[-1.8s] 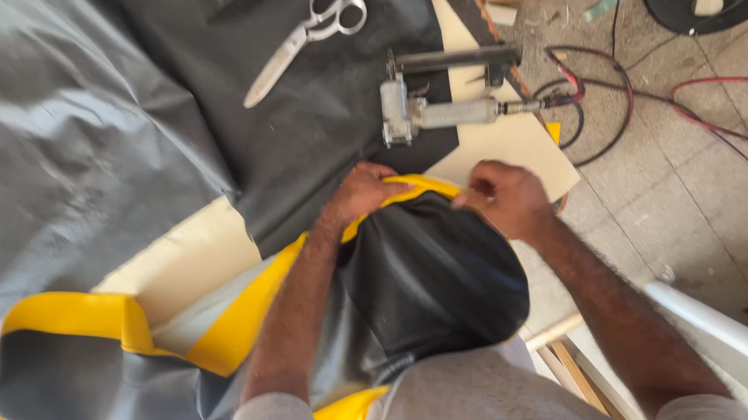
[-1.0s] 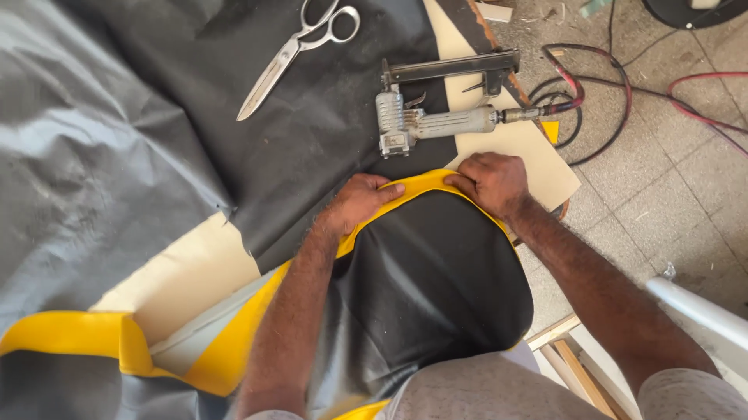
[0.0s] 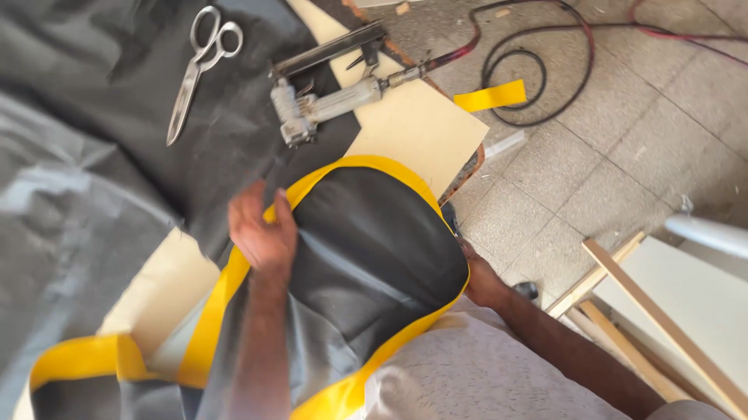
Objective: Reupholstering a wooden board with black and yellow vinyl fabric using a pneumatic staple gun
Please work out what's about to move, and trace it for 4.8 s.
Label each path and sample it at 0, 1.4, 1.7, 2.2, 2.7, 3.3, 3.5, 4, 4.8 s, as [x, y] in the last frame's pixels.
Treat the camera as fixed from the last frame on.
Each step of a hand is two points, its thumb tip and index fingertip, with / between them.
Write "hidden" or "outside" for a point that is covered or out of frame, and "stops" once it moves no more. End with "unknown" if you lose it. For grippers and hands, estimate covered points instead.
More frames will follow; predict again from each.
black and yellow vinyl cover: [321, 315] outside outside outside outside outside outside outside outside
left hand: [279, 191]/[265, 182] outside outside outside outside outside outside outside outside
right hand: [457, 249]/[449, 239] outside outside outside outside outside outside outside outside

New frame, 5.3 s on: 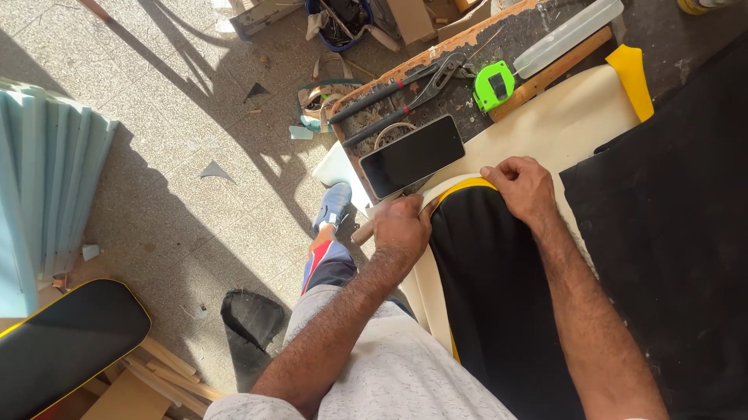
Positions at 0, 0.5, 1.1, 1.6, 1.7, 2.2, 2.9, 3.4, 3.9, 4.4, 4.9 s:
black and yellow vinyl cover: [503, 321] [506, 323] [512, 354] [520, 358] [525, 360] [509, 352] [489, 362] [489, 371] [517, 400] [501, 384] [497, 372]
foam-padded wooden board: hidden hidden [500, 328] [509, 334] [515, 338] [509, 334] [480, 344] [476, 356] [494, 371] [484, 364] [479, 354]
left hand: [434, 201]/[424, 213] [436, 194]/[435, 202] [432, 213]/[436, 224] [442, 212]/[449, 225] [442, 211]/[448, 226] [412, 226]/[430, 249] [386, 252]/[396, 275] [391, 254]/[409, 274] [398, 261]/[413, 277] [386, 256]/[400, 266] [382, 242]/[375, 262]
right hand: [482, 166]/[495, 175] [495, 169]/[501, 179] [510, 193]/[514, 202] [519, 192]/[522, 204] [516, 192]/[520, 204] [506, 191]/[510, 202] [463, 262]/[474, 227] [454, 272]/[472, 223] [460, 272]/[489, 234] [470, 210]/[482, 213] [489, 207]/[496, 220]

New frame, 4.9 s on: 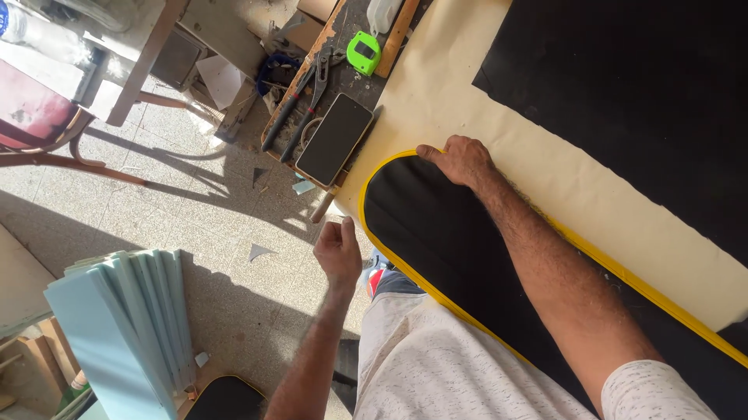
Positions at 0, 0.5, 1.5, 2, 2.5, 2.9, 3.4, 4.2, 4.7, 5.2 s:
black and yellow vinyl cover: [514, 286] [534, 283] [534, 277] [540, 281] [570, 286] [605, 323] [640, 364] outside outside [666, 378]
foam-padded wooden board: [514, 286] [526, 276] [519, 278] [524, 281] [546, 287] [550, 313] [585, 322] stops
left hand: [344, 219]/[348, 237] [444, 140]/[439, 155] [453, 135]/[443, 138] [454, 137]/[449, 142] [450, 139]/[441, 140] [448, 136]/[438, 128] [548, 209]/[551, 190] outside outside outside
right hand: [418, 145]/[445, 155] [462, 147]/[478, 162] [476, 160]/[490, 164] [479, 165]/[484, 156] [484, 208]/[510, 164] [549, 329]/[595, 314] [584, 394]/[624, 391] outside outside unknown

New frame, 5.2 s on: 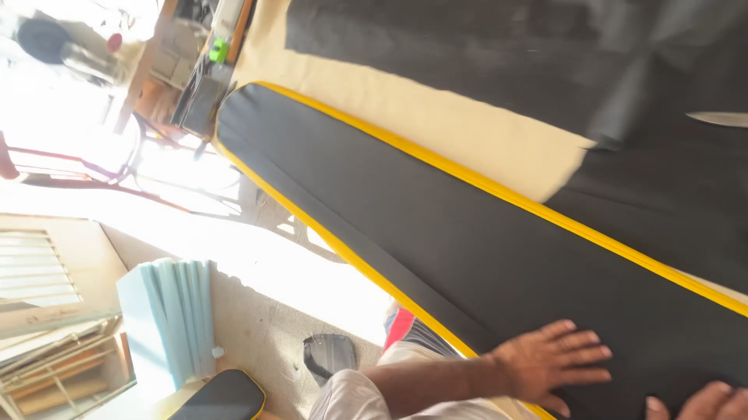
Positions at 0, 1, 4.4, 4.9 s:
black and yellow vinyl cover: [491, 257] [275, 151] [503, 275] [551, 195]
foam-padded wooden board: [491, 257] [374, 199] [479, 266] [547, 196]
left hand: [565, 414]/[603, 373] [233, 122]/[213, 106] [332, 213]/[355, 206] [378, 108]/[412, 104]

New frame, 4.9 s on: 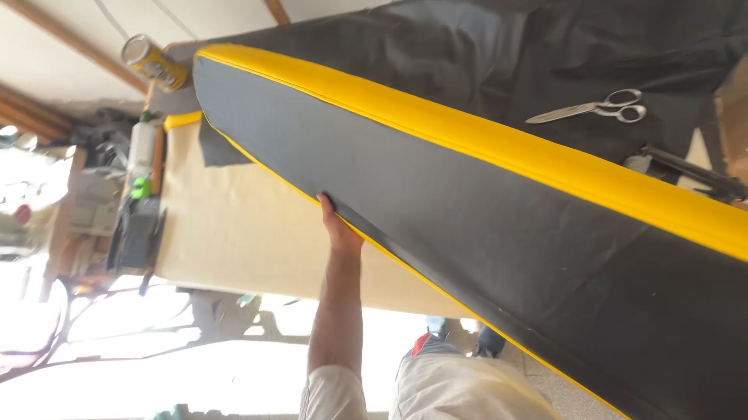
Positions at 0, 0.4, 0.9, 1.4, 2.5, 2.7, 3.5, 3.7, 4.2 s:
black and yellow vinyl cover: [479, 210] [494, 209] [474, 184] [530, 253] [462, 326] [460, 324] [623, 304] [623, 309] [621, 315]
foam-padded wooden board: [479, 210] [494, 209] [474, 184] [532, 226] [441, 245] [440, 242] [451, 245] [451, 244] [459, 258]
pneumatic staple gun: [678, 173] [678, 173] [678, 173] [678, 173] [678, 173] [678, 173] [678, 173] [664, 187] [719, 330]
left hand: [316, 191]/[343, 178] [333, 153]/[353, 154] [438, 243]/[419, 237] [534, 313]/[531, 285] [615, 316]/[600, 279] [621, 311]/[599, 271] [621, 327]/[599, 327] [614, 327]/[600, 327] [617, 330]/[596, 316]

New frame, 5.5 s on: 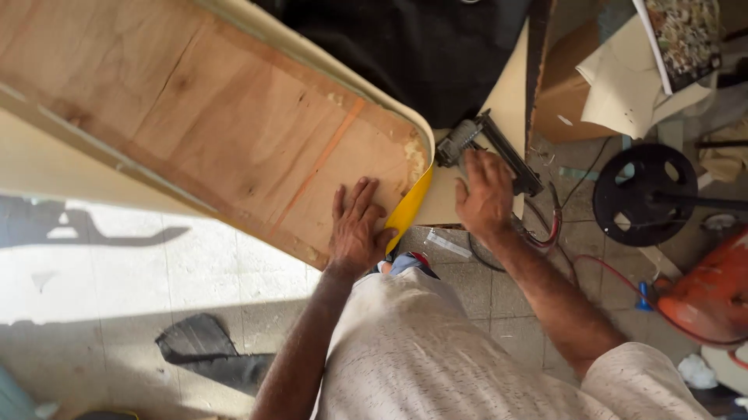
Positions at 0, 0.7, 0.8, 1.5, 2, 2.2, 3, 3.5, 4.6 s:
black and yellow vinyl cover: [407, 210] [210, 191] [186, 177] outside outside outside outside outside hidden
foam-padded wooden board: [210, 117] [206, 96] [196, 88] [145, 59] [149, 29] [101, 53] outside outside hidden
pneumatic staple gun: [485, 157] [363, 119] stops
left hand: [401, 234]/[384, 218] [20, 98]/outside outside outside [44, 163]/[64, 177] outside/[7, 206] outside outside unknown
right hand: [455, 182]/[466, 152] [424, 183]/[425, 192] [412, 181]/[416, 201] [414, 176]/[421, 196] outside [251, 25]/[253, 15] outside outside [344, 180]/[360, 152]

